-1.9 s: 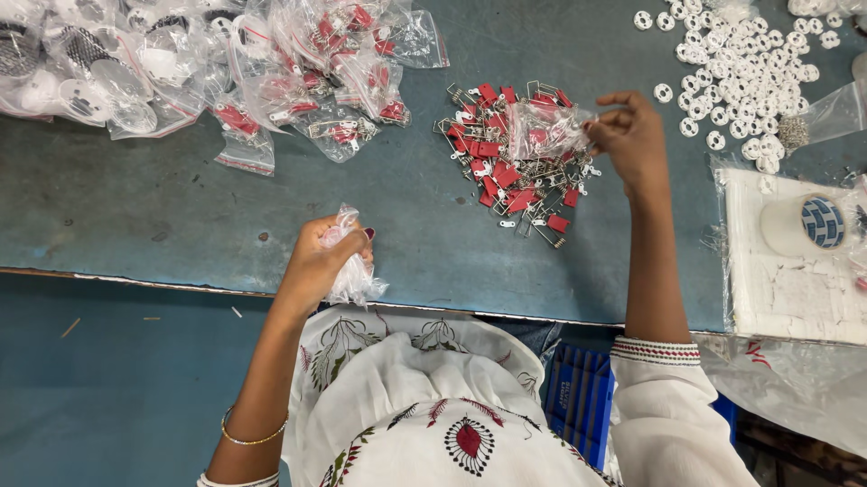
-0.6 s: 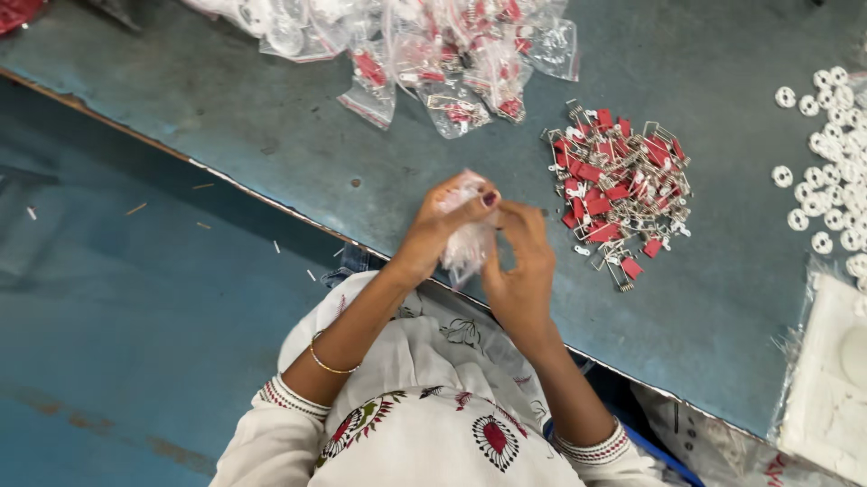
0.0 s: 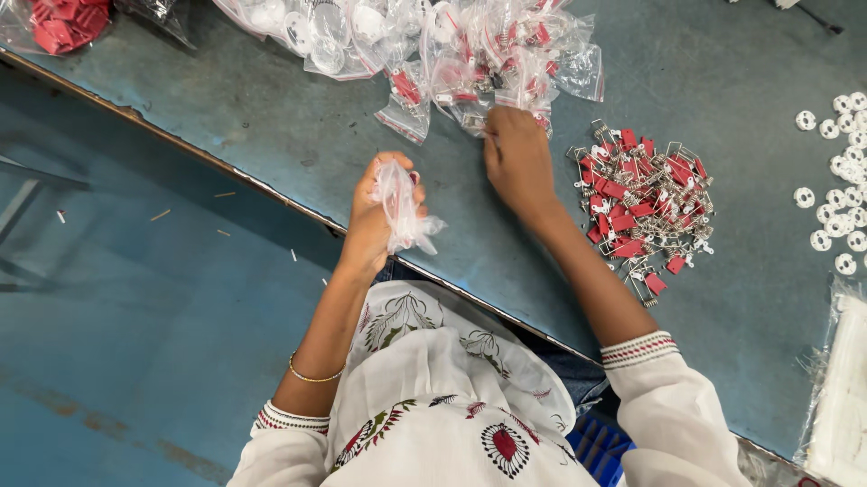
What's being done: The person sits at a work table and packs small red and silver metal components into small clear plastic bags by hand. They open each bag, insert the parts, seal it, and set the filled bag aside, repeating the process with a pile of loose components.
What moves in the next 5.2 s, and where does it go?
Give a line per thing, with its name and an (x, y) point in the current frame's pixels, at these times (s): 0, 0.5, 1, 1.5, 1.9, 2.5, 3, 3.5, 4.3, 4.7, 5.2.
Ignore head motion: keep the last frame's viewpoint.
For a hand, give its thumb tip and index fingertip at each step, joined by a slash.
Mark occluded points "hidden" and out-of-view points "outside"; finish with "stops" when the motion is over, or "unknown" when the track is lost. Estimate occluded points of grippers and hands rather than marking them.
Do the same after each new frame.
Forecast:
bunch of crumpled empty plastic bags: (402, 210) (465, 241) (475, 256) (499, 280) (500, 281) (519, 259) (542, 225) (502, 243) (502, 245) (562, 289) (551, 305)
small clear zip bag of red clips: (477, 116) (557, 202) (565, 229) (522, 237) (543, 254) (550, 245) (629, 212) (708, 197) (760, 165) (743, 287) (619, 258)
left hand: (412, 185)/(406, 171) (495, 207)/(506, 195) (511, 240)/(512, 238) (529, 260)/(517, 265) (531, 264)/(518, 271) (546, 242)/(533, 231) (573, 198)/(556, 210) (521, 221)/(510, 230) (521, 221)/(514, 225) (596, 270)/(607, 254) (577, 278)/(581, 276)
right hand: (484, 139)/(488, 125) (612, 186)/(601, 186) (603, 215)/(604, 203) (545, 250)/(534, 266) (554, 257)/(542, 273) (582, 254)/(565, 256) (681, 232)/(656, 214) (762, 211)/(743, 210) (834, 167)/(816, 160) (745, 260)/(733, 240) (679, 254)/(670, 245)

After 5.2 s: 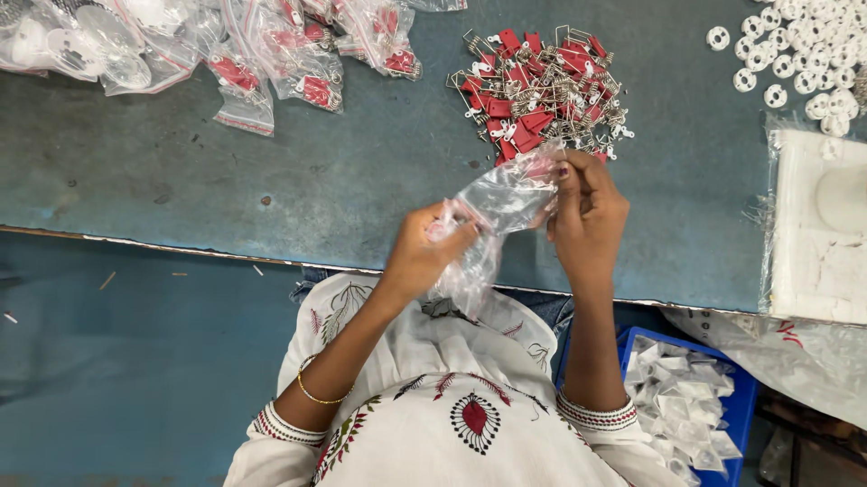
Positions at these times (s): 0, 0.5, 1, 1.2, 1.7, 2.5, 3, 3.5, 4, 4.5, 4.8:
bunch of crumpled empty plastic bags: (461, 264) (425, 226) (447, 220) (448, 218) (435, 263) (435, 239) (435, 233) (431, 237) (402, 231) (424, 232) (426, 195)
small clear zip bag of red clips: (508, 193) (442, 126) (430, 143) (429, 141) (409, 168) (409, 158) (443, 174) (417, 166) (399, 150) (349, 158) (343, 151)
left hand: (476, 228)/(483, 222) (405, 186)/(417, 178) (420, 199)/(456, 174) (424, 187)/(445, 174) (396, 189)/(389, 167) (385, 188)/(380, 171) (409, 233)/(407, 195) (406, 209)/(395, 179) (381, 200)/(371, 163) (382, 205)/(388, 184) (378, 188)/(388, 172)
right hand: (565, 168)/(556, 160) (489, 240)/(499, 189) (437, 253)/(437, 216) (444, 241)/(446, 204) (469, 277)/(451, 248) (460, 258)/(444, 230) (435, 254)/(432, 210) (450, 229)/(444, 212) (432, 235)/(412, 223) (435, 216)/(422, 208) (444, 194)/(436, 180)

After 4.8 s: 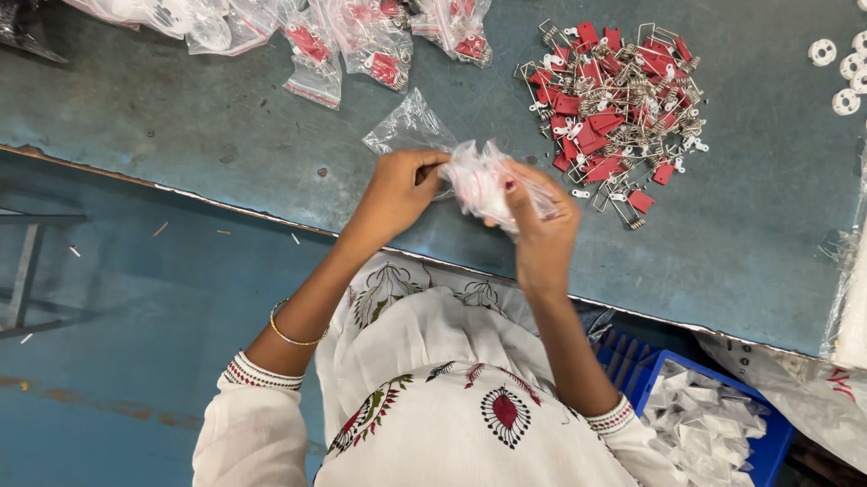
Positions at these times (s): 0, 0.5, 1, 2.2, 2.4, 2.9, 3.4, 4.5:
bunch of crumpled empty plastic bags: (490, 184) (453, 179) (474, 182) (465, 190) (475, 188) (479, 186) (490, 222) (504, 195)
small clear zip bag of red clips: (409, 130) (399, 128) (396, 141) (399, 139) (403, 144) (443, 146) (481, 211) (500, 190)
left hand: (439, 171)/(451, 156) (420, 158)/(431, 143) (446, 186)/(459, 159) (434, 183)/(424, 162) (442, 197)/(434, 174) (451, 185)/(435, 166) (475, 212)/(468, 183) (482, 200)/(473, 181)
right hand: (510, 184)/(502, 170) (448, 205)/(442, 176) (478, 172)/(461, 157) (463, 215)/(455, 153) (459, 200)/(456, 171) (483, 217)/(485, 169) (488, 223)/(487, 169) (505, 212)/(499, 167)

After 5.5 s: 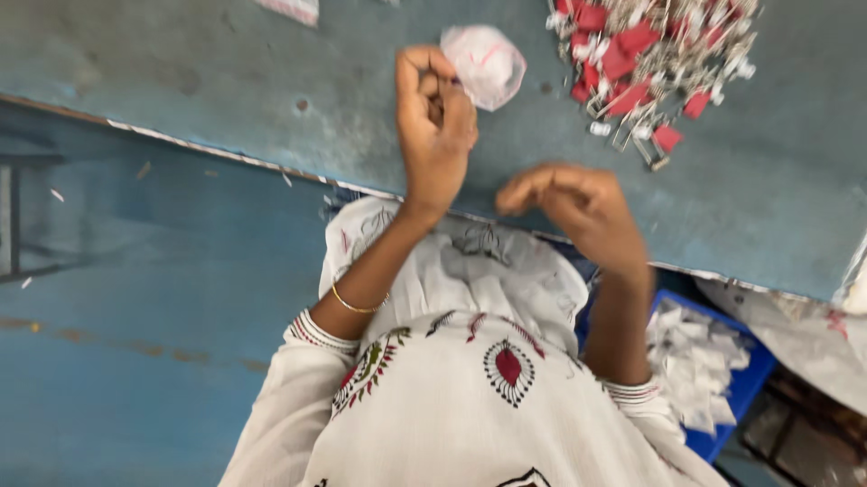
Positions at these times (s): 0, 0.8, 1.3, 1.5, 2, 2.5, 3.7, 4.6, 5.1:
bunch of crumpled empty plastic bags: (484, 65) (497, 86) (544, 157) (537, 199) (486, 167) (456, 149) (333, 177) (458, 219) (459, 239)
small clear zip bag of red clips: outside outside outside outside outside outside (467, 99) (515, 161) (506, 157)
left hand: (460, 83)/(447, 72) (470, 110)/(470, 86) (515, 181)/(517, 164) (520, 193)/(523, 177) (542, 199)/(537, 182) (523, 186)/(507, 143) (379, 89)/(404, 71) (531, 179)/(519, 181) (533, 192)/(510, 206)
right hand: (532, 203)/(512, 197) (578, 255)/(582, 246) (527, 203)/(537, 187) (532, 198)/(559, 157) (524, 169)/(539, 165) (514, 140)/(517, 136) (490, 109)/(461, 91) (532, 173)/(527, 167) (542, 179)/(532, 180)

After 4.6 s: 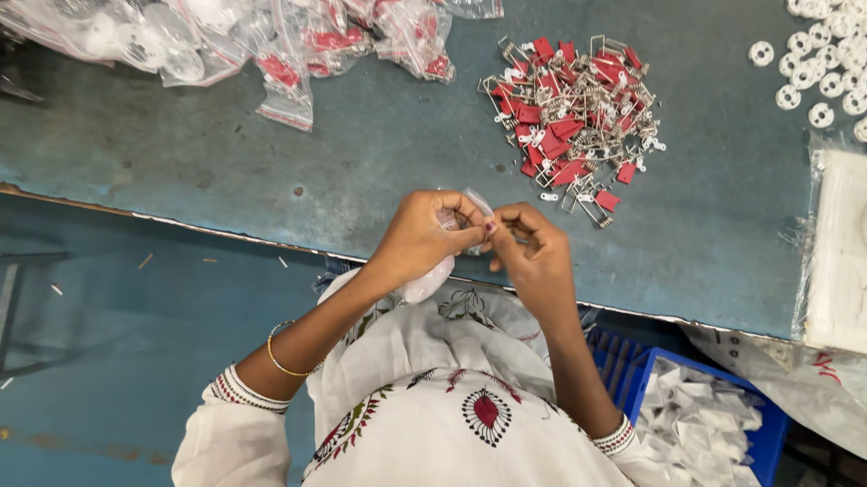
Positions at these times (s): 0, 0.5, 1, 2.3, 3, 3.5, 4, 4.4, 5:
bunch of crumpled empty plastic bags: (428, 271) (429, 288) (426, 293) (419, 290) (413, 290) (414, 300) (420, 294) (446, 245) (448, 238)
small clear zip bag of red clips: (474, 216) (466, 213) (471, 214) (458, 214) (463, 221) (455, 220) (456, 224) (470, 228) (477, 235)
left hand: (490, 230)/(480, 233) (492, 242)/(474, 255) (484, 243)/(471, 233) (461, 241)/(449, 251) (466, 239)/(469, 237) (463, 249)/(458, 248) (463, 240)/(448, 236) (474, 241)/(458, 203) (463, 232)/(456, 186)
right hand: (491, 226)/(486, 222) (500, 230)/(492, 232) (494, 231)/(483, 234) (481, 232)/(471, 245) (487, 230)/(482, 243) (478, 237)/(466, 252) (478, 235)/(473, 251) (477, 236)/(487, 252) (509, 250)/(517, 257)

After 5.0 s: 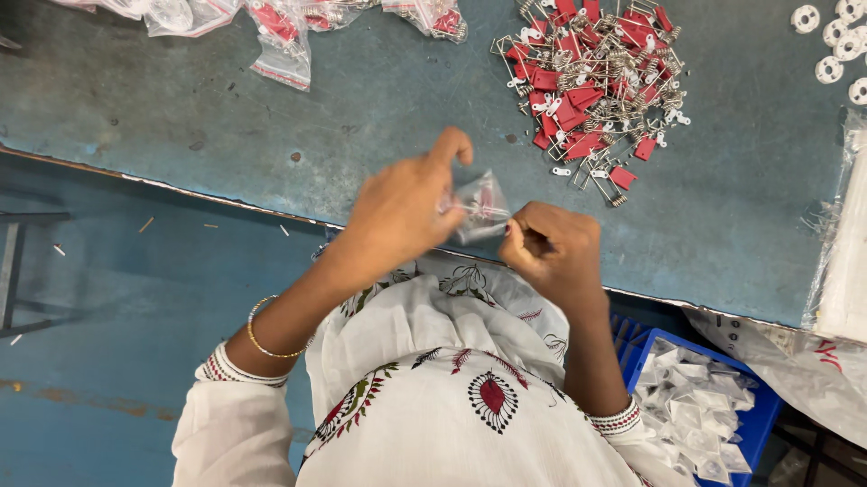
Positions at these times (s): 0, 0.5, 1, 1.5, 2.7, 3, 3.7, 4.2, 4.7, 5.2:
bunch of crumpled empty plastic bags: (447, 211) (450, 204) (474, 115) (439, 92) (433, 98) (430, 96) (424, 94) outside outside (429, 33)
small clear zip bag of red clips: (480, 210) (553, 176) (618, 64) (564, 68) (613, 49) (603, 28) outside outside outside outside
left hand: (464, 205)/(458, 155) (546, 147)/(548, 124) (550, 41)/(564, 33) (500, 18)/(507, 16) (495, 35)/(498, 37) (493, 31)/(497, 36) (490, 19)/(493, 25) outside outside outside
right hand: (512, 226)/(520, 234) (599, 185)/(547, 142) (678, 94)/(661, 85) (612, 69)/(584, 58) (672, 32)/(651, 25) (659, 2)/outside outside outside outside outside

